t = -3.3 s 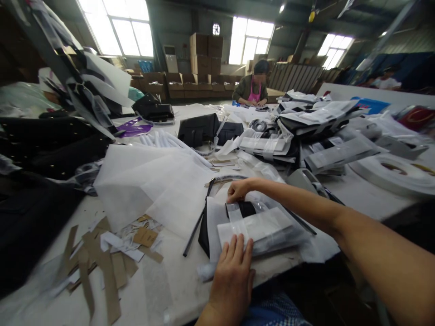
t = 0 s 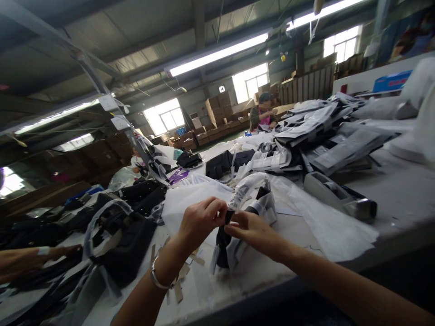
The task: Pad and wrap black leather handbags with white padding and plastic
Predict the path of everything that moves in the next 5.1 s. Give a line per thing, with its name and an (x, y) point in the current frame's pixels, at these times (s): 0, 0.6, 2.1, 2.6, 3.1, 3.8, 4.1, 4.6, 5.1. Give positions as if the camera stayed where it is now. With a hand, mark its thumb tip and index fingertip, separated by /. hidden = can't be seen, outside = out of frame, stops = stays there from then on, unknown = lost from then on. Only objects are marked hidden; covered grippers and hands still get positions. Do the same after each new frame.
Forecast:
black handbag with white padding and plastic wrap: (243, 226) (245, 223) (247, 218) (247, 227) (247, 228) (247, 229) (249, 230) (253, 226) (255, 227)
left hand: (221, 210)/(223, 214) (237, 181)/(239, 194) (224, 197)/(222, 200) (220, 205)/(220, 208) (222, 206)/(221, 200) (221, 212)/(225, 210) (223, 210)/(228, 201) (227, 230)/(236, 225) (231, 222)/(232, 213)
right hand: (225, 226)/(221, 220) (221, 219)/(213, 217) (220, 220)/(215, 225) (225, 217)/(219, 226) (229, 217)/(223, 221) (226, 223)/(221, 228) (226, 223)/(222, 228) (238, 213)/(232, 222) (238, 227)/(232, 213)

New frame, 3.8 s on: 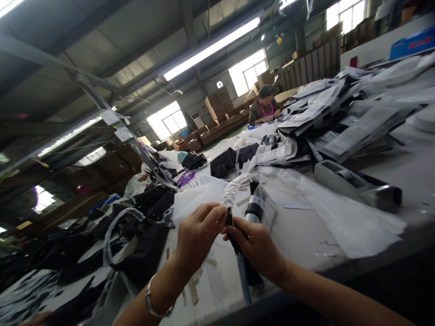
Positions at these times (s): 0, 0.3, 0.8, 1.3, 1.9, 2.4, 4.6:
black handbag with white padding and plastic wrap: (250, 234) (252, 234) (257, 230) (258, 230) (255, 233) (253, 228) (222, 240)
left hand: (221, 217)/(225, 216) (223, 215)/(228, 206) (230, 236)/(238, 230) (233, 227)/(232, 218) (232, 221)/(235, 216) (238, 247)/(243, 242) (156, 211)/(163, 216)
right hand: (228, 228)/(224, 233) (228, 228)/(225, 233) (239, 217)/(235, 226) (240, 231)/(235, 217) (247, 212)/(248, 209) (253, 235)/(248, 238) unknown

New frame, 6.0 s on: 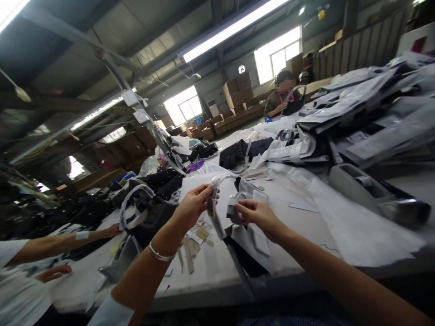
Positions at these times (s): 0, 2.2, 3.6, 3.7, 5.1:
black handbag with white padding and plastic wrap: (243, 226) (237, 228) (263, 231) (262, 233) (245, 219)
left hand: (216, 187)/(217, 189) (214, 191)/(222, 186) (247, 189)/(239, 186) (247, 188)/(246, 187) (236, 187)/(237, 184)
right hand: (234, 205)/(234, 209) (226, 179)/(230, 187) (242, 182)/(241, 186) (243, 183)/(241, 185) (290, 207)/(292, 210)

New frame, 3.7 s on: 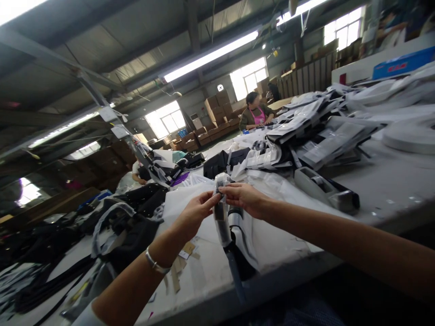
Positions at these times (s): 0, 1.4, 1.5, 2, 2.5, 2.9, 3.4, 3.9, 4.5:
black handbag with white padding and plastic wrap: (237, 232) (224, 222) (224, 223) (227, 225) (230, 225) (228, 223) (229, 227) (231, 231) (228, 227)
small cardboard strip: hidden (264, 208) (264, 215) (262, 201) (262, 196) (272, 191) (232, 196) (226, 191) (213, 188)
left hand: (222, 194)/(223, 193) (213, 194)/(216, 191) (214, 194)/(216, 191) (216, 193)/(217, 191) (219, 193)/(220, 191) (218, 194)/(220, 191) (217, 193)/(220, 193) (222, 197)/(224, 191) (223, 196)/(206, 183)
right hand: (219, 189)/(218, 191) (266, 209)/(268, 211) (266, 214)/(268, 218) (259, 201)/(259, 199) (262, 198)/(270, 206) (268, 193)/(268, 192) (238, 199)/(240, 200) (226, 194)/(224, 196) (222, 191)/(220, 194)

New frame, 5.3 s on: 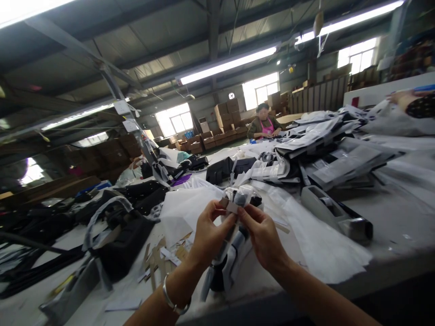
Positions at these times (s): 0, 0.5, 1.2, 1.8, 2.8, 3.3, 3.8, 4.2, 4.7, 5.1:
black handbag with white padding and plastic wrap: (235, 243) (237, 243) (247, 239) (249, 240) (240, 233) (241, 233) (242, 232) (236, 236) (233, 237) (233, 237)
piece of clear tape: hidden hidden hidden hidden hidden hidden (368, 235) (289, 226) (234, 212) (237, 214)
left hand: (236, 214)/(230, 209) (233, 212)/(234, 213) (227, 213)/(230, 207) (235, 232)/(235, 210) (232, 213)/(226, 209) unknown
right hand: (239, 209)/(234, 201) (239, 209)/(234, 205) (233, 211)/(233, 205) (238, 218)/(237, 215) (346, 204)/(349, 211) (357, 198)/(352, 205) (362, 230)/(369, 238) (297, 226)/(293, 225) (233, 216)/(240, 225) (236, 216)/(247, 227)

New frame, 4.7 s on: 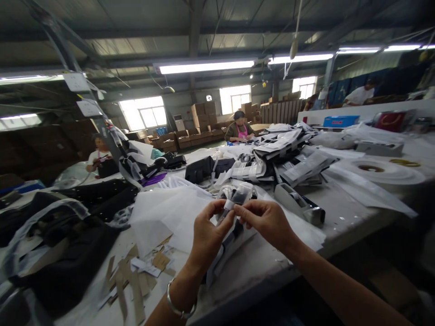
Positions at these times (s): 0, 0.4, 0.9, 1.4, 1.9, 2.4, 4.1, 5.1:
black handbag with white padding and plastic wrap: (232, 232) (232, 232) (231, 236) (234, 237) (230, 235) (225, 234) (216, 226) (231, 233)
small cardboard strip: (229, 206) (232, 208) (229, 205) (231, 204) (232, 204) (220, 197) hidden hidden
left hand: (234, 211)/(230, 205) (236, 212)/(232, 205) (230, 206)/(233, 205) (232, 205)/(231, 202) (238, 209)/(232, 204) (216, 198)/(220, 201) (210, 253)/(216, 242) (153, 208)/(149, 212)
right hand: (234, 210)/(239, 220) (235, 211)/(243, 221) (235, 206)/(237, 215) (244, 205)/(251, 184) (237, 199)/(246, 179) (249, 237)/(246, 225) (219, 249)/(210, 228) (227, 245)/(218, 240)

